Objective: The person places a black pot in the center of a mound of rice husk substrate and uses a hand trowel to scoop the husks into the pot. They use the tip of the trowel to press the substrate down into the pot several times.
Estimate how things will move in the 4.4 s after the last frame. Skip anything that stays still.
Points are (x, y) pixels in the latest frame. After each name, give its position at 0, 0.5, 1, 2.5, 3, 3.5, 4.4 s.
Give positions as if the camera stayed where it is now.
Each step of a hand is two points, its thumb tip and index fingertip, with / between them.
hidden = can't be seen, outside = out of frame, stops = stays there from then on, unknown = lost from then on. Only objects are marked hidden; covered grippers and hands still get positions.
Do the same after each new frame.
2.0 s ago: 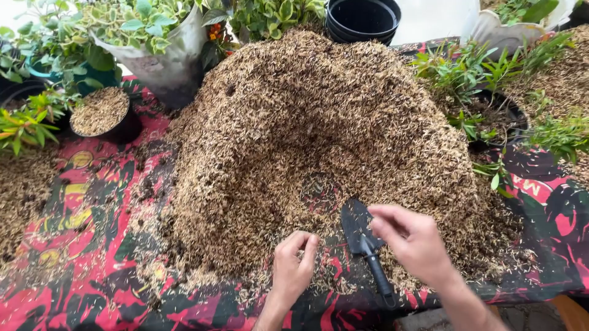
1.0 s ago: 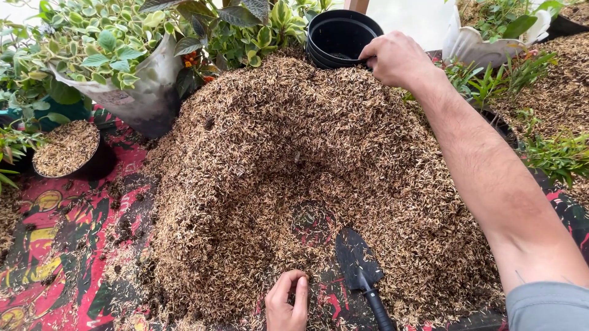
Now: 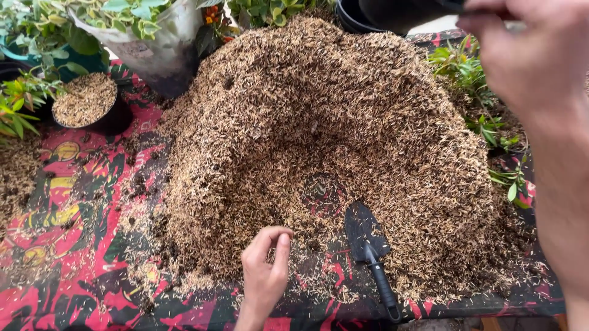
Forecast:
black plastic pot: (364, 77) (339, 165) (329, 184) stops
left hand: (285, 238)/(291, 233) (289, 198)/(291, 189) (299, 208)/(294, 195) unknown

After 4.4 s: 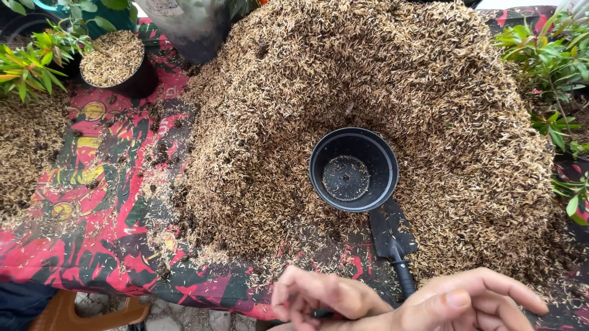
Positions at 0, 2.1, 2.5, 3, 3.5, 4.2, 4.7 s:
black plastic pot: (353, 170) (353, 170) (353, 170) (353, 170) (353, 170) (350, 157) (355, 161)
black hand trowel: (395, 250) (395, 250) (395, 250) (390, 222) (337, 239) (286, 211) (280, 203)
left hand: (463, 294)/(535, 303) (429, 313)/(473, 299) (367, 281)/(373, 286) (402, 253)/(397, 263) (335, 262)/(341, 282) (296, 227)/(302, 238) (286, 218)/(293, 230)
right hand: (316, 282)/(281, 310) (360, 245)/(345, 254) (488, 237)/(483, 238) (484, 239)/(480, 240) (458, 200)/(453, 205) (382, 174)/(398, 144) (390, 177)/(404, 147)

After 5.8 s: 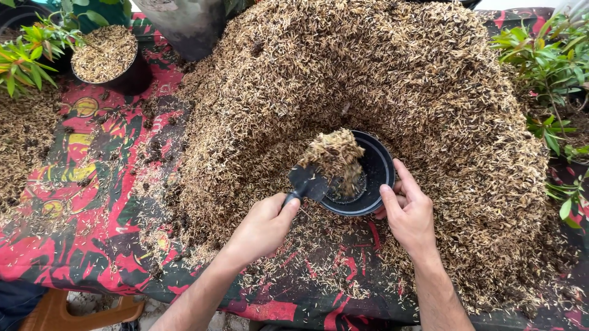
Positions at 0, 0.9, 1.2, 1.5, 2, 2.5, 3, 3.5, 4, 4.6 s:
black hand trowel: (305, 187) (266, 230) (274, 264) (276, 244) (274, 218) (277, 209) (270, 204) (273, 190) (297, 190) (277, 184)
left hand: (293, 203)/(294, 220) (262, 262)/(260, 273) (269, 286)/(263, 308) (274, 262)/(272, 282) (278, 227)/(280, 248) (283, 216)/(287, 232) (274, 219)/(279, 232) (271, 204)/(268, 226) (294, 202)/(290, 213) (272, 212)/(270, 220)

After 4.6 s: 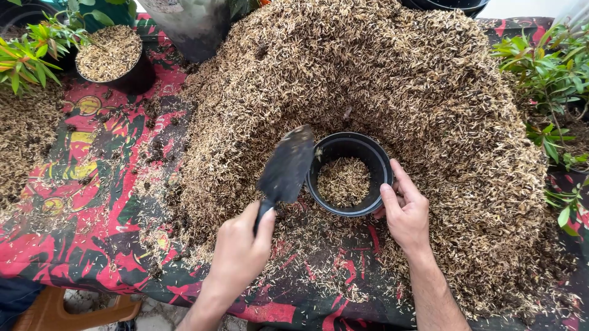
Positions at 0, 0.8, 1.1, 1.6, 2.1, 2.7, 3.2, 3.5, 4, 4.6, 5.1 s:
black hand trowel: (275, 188) (289, 232) (287, 206) (281, 205) (271, 200) (296, 193) (297, 181) (261, 218) (286, 245) (285, 202) (279, 197)
left hand: (270, 214)/(268, 222) (283, 247)/(287, 266) (285, 218)/(291, 235) (277, 219)/(281, 236) (265, 216)/(267, 237) (288, 210)/(284, 225) (291, 202)/(282, 204) (252, 240)/(248, 267) (277, 261)/(271, 284) (283, 216)/(287, 228) (273, 213)/(279, 225)

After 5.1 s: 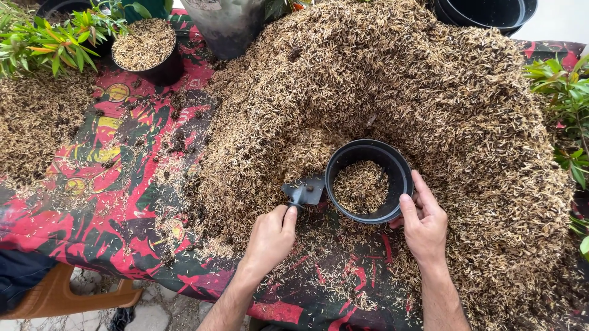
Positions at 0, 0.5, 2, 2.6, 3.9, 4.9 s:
black hand trowel: (298, 196) (302, 189) (293, 229) (300, 202) (320, 189) (270, 293)
left hand: (292, 211)/(295, 223) (293, 206)/(290, 221) (286, 244)/(287, 263) (295, 213)/(299, 227) (314, 201)/(304, 207) (257, 312)/(254, 313)

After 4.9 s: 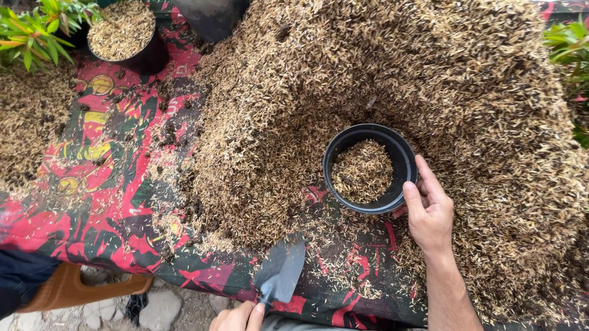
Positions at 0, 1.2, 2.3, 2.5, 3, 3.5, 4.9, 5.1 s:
black hand trowel: (271, 286) (292, 194) (316, 176) (322, 179) (277, 216) (291, 225) (291, 184) (288, 180)
left hand: (259, 307)/(256, 306) (288, 207)/(288, 217) (307, 193)/(300, 203) (317, 196)/(306, 203) (268, 240)/(262, 259) (284, 242)/(283, 257) (284, 201)/(285, 220) (280, 199)/(279, 218)

